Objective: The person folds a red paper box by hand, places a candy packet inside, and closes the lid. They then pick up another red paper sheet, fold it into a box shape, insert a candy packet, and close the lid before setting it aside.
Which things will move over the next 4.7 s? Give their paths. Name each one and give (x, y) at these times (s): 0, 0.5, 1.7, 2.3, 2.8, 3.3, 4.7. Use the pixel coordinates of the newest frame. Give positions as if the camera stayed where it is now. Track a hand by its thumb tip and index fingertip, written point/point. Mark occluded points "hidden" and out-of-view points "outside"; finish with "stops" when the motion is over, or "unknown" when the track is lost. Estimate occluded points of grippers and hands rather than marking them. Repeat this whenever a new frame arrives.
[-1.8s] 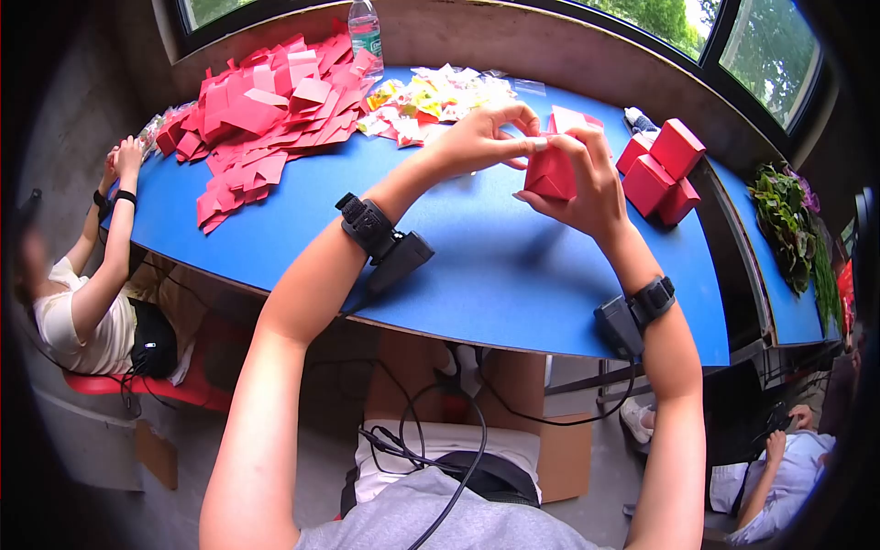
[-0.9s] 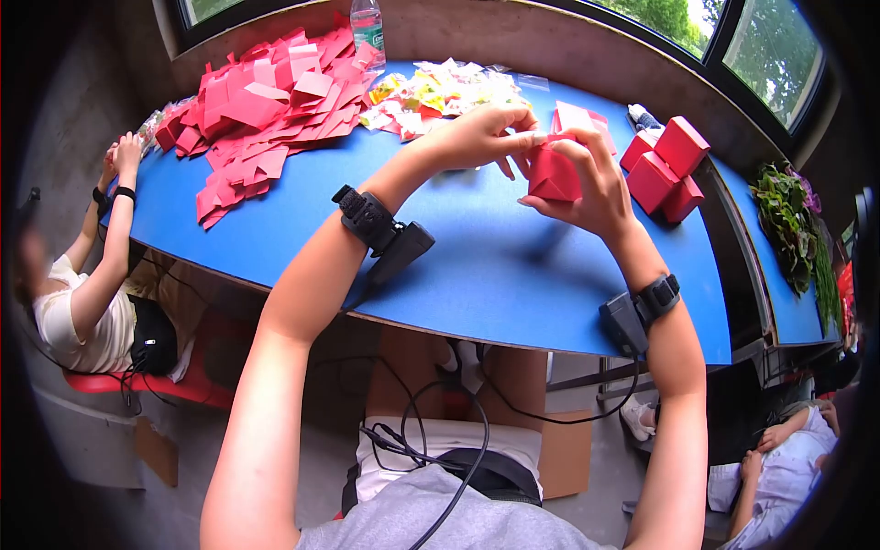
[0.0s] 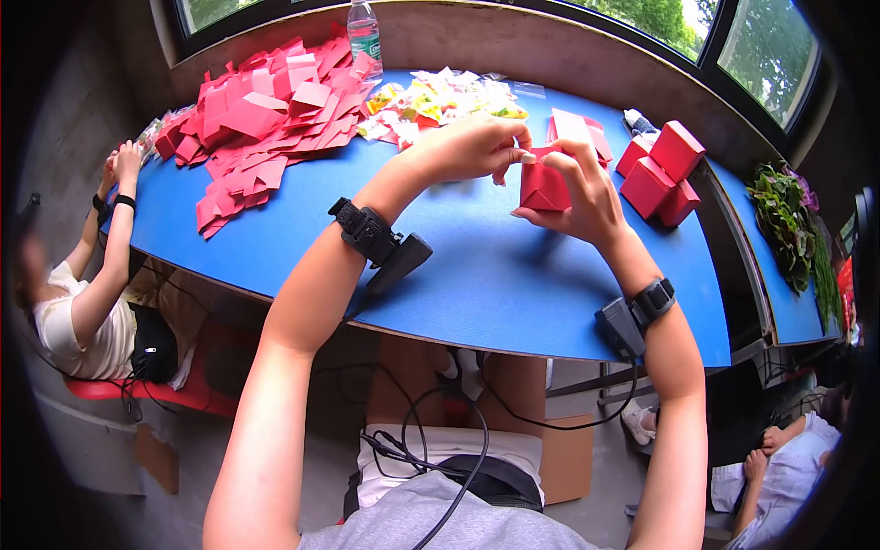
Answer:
red paper box: (545, 180) (546, 180) (558, 166) (570, 167) (570, 177) (554, 185) (533, 182)
left hand: (530, 157)/(522, 154) (528, 155)/(524, 156) (541, 170)/(545, 136) (548, 193)/(561, 112) (547, 203)/(559, 186) (544, 221)/(579, 128) (516, 223)/(517, 130)
right hand: (519, 211)/(543, 159) (519, 210)/(539, 154) (526, 196)/(563, 135) (599, 129)/(563, 130) (588, 136)/(547, 144) (579, 134)/(535, 155) (515, 199)/(526, 147)

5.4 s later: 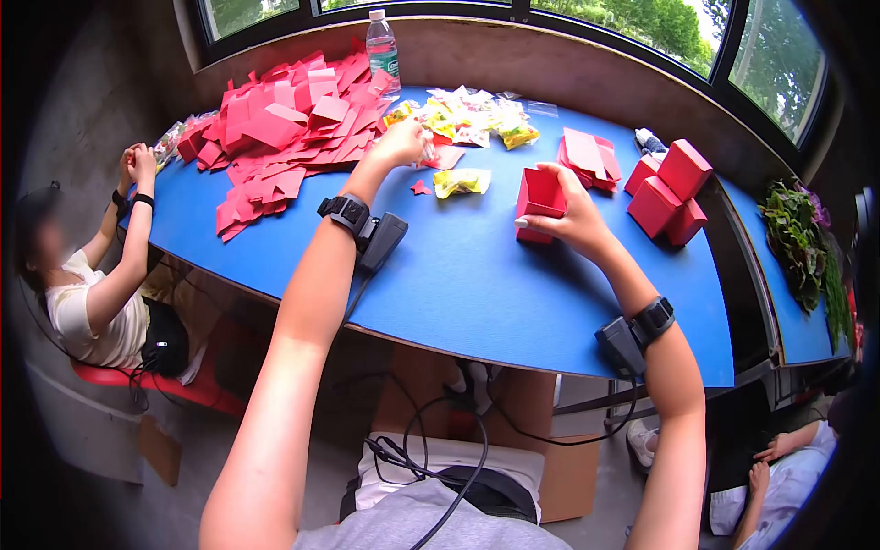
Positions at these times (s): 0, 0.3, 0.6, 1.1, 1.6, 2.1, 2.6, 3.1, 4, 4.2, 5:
red and white candy packet: (425, 148) (542, 175) (540, 198) hidden hidden hidden hidden hidden hidden hidden hidden
red and white candy packet: hidden hidden hidden hidden hidden (469, 131) (534, 183) (534, 190) (535, 202) stops
red and white candy packet: hidden hidden hidden hidden hidden hidden hidden hidden hidden (512, 89) (538, 157)
left hand: (426, 137)/(423, 144) (537, 153)/(543, 149) (537, 191)/(539, 190) (534, 190)/(527, 173) (539, 200)/(527, 177) (470, 148)/(473, 130) (528, 182)/(545, 176) (526, 202)/(526, 196) (516, 114)/(498, 100) (514, 88)/(506, 80) (544, 145)/(543, 150)
right hand: (520, 223)/(540, 166) (515, 226)/(540, 162) (518, 221)/(549, 148) stops

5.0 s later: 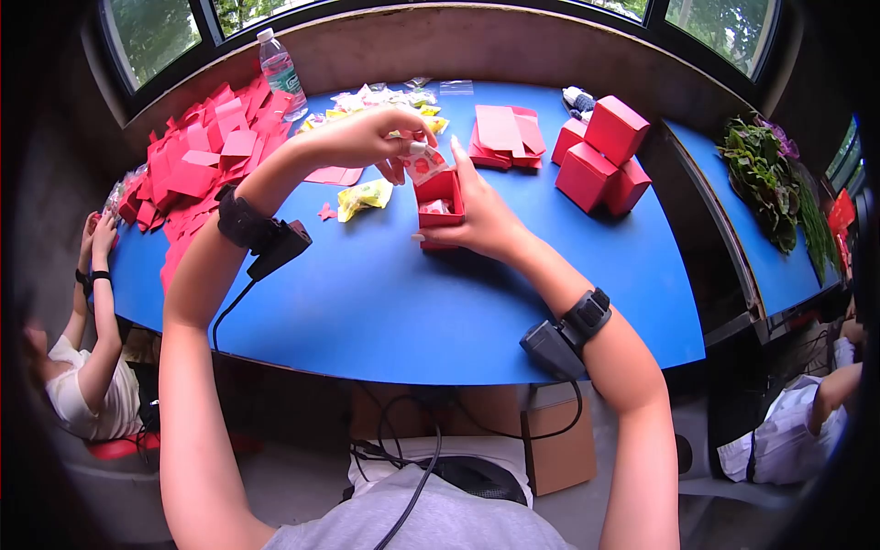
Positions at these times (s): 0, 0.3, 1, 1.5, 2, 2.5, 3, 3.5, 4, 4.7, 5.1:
red and white candy packet: (424, 162) (438, 199) (435, 202) (435, 202) hidden hidden hidden hidden hidden hidden hidden
red and white candy packet: hidden hidden hidden (356, 83) (430, 199) (428, 187) (428, 187) hidden hidden hidden hidden
left hand: (428, 147)/(433, 150) (438, 195)/(429, 174) (361, 80)/(362, 66) (357, 76)/(350, 74) (430, 178)/(422, 176) (420, 178)/(397, 141) (417, 171)/(413, 147) (423, 183)/(416, 149) (415, 169)/(427, 169) (434, 195)/(434, 183) (432, 196)/(417, 197)
right hand: (417, 240)/(455, 144) (420, 242)/(454, 144) (420, 242)/(452, 143) (420, 245)/(449, 143) (427, 253)/(457, 143) (429, 211)/(473, 128) (442, 178)/(505, 128) (442, 172)/(483, 124) (466, 150)/(430, 164) (442, 170)/(438, 163) (442, 179)/(443, 158)

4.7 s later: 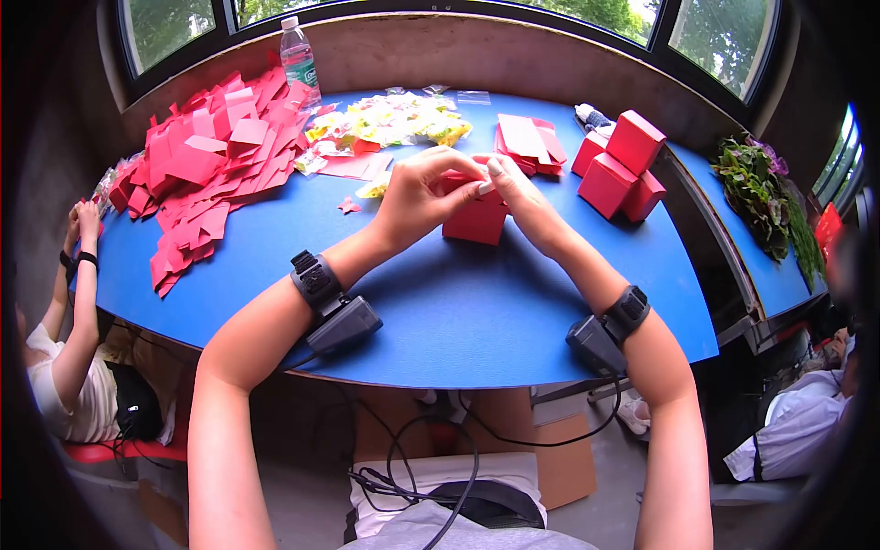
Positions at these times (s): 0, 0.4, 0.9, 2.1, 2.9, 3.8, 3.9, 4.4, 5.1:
red paper box: (474, 212) (476, 215) (487, 209) (641, 221) (631, 218) stops
red paper box: (528, 139) (528, 139) (528, 139) (528, 139) (528, 139) (524, 136) (515, 131) (522, 129) (480, 154)
left hand: (482, 186)/(481, 175) (479, 188)/(462, 188) (475, 188)/(474, 158) (463, 175)/(464, 158) (317, 152)/(309, 142) (307, 153)/(295, 136) (306, 152)/(294, 136) (313, 149)/(294, 132) (442, 179)/(486, 84)
right hand: (494, 161)/(476, 160) (492, 171)/(479, 156) (496, 192)/(487, 156) (639, 221)/(659, 204) (633, 199)/(671, 203) (516, 152)/(534, 134) (499, 142)/(532, 115) (496, 141)/(537, 121) (494, 123)/(467, 144)

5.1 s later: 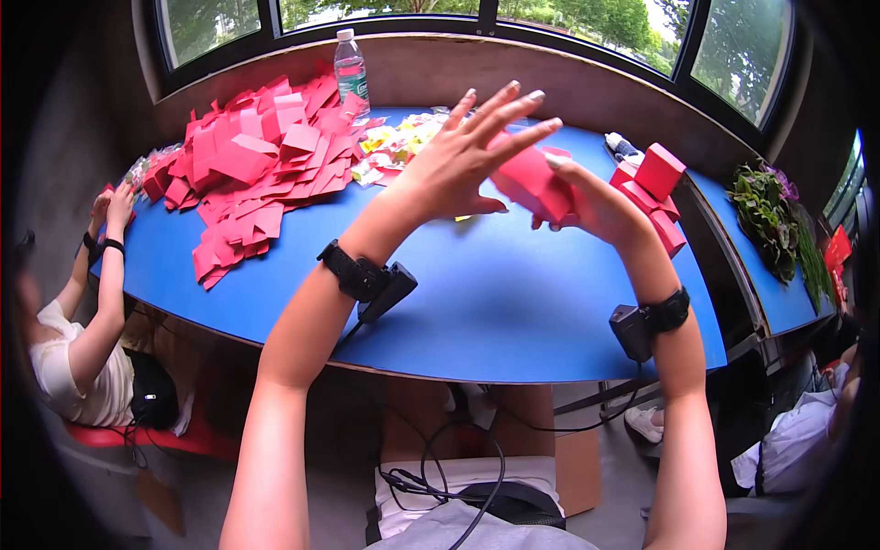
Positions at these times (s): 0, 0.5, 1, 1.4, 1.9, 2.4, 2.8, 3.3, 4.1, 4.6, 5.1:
red paper box: (533, 180) (536, 193) (542, 206) (542, 201) (541, 207) (533, 208) (530, 210) (546, 204) (525, 217) (522, 219) (517, 236)
left hand: (505, 200)/(554, 125) (532, 168)/(495, 135) (529, 195)/(538, 162) (534, 211)/(538, 190) (519, 198)/(529, 176) (492, 189)/(522, 183) (508, 189)/(510, 175) (523, 226)/(542, 192) (522, 202)/(507, 160) (525, 212)/(528, 196) (520, 196)/(532, 197)
right hand: (558, 158)/(528, 171) (540, 210)/(541, 164) (542, 223)/(552, 171) (545, 223)/(550, 184) (541, 230)/(552, 196) (536, 239)/(537, 211) (535, 243)/(534, 216) (536, 226)/(570, 183) (531, 228)/(536, 191) (534, 236)/(540, 177) (540, 230)/(528, 195)

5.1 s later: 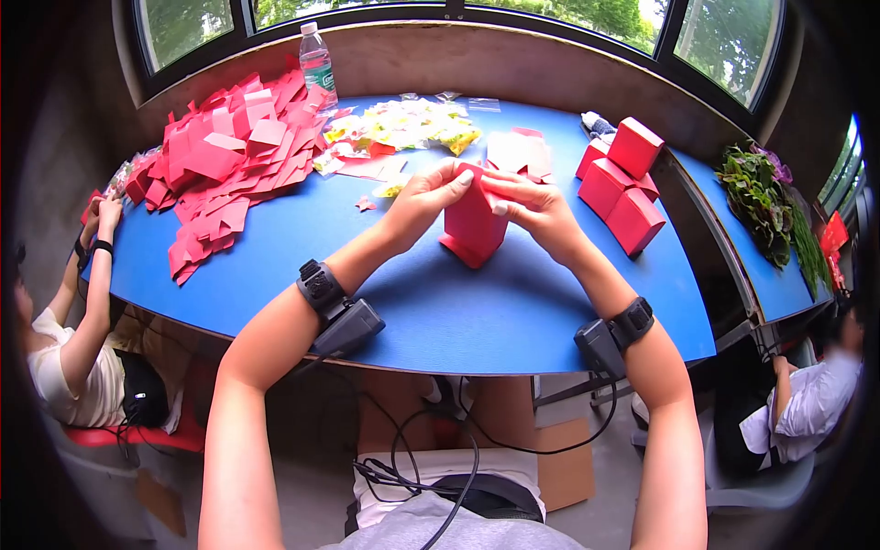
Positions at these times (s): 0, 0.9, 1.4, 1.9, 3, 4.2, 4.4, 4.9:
red paper box: (474, 219) (477, 230) (479, 230) (484, 223) (508, 209) (472, 209) (465, 196) (496, 216)
left hand: (468, 175)/(485, 176) (473, 197)/(463, 203) (481, 201)/(475, 166) (481, 195)/(470, 163) (497, 221)/(506, 206) (485, 246)/(491, 186) (477, 240)/(485, 186) (495, 249)/(489, 187)
right hand: (492, 210)/(481, 175) (471, 238)/(478, 183) (473, 241)/(484, 183) (471, 246)/(488, 176) (527, 163)/(489, 180) (506, 183)/(468, 208) (477, 226)/(478, 201) (507, 184)/(524, 144)

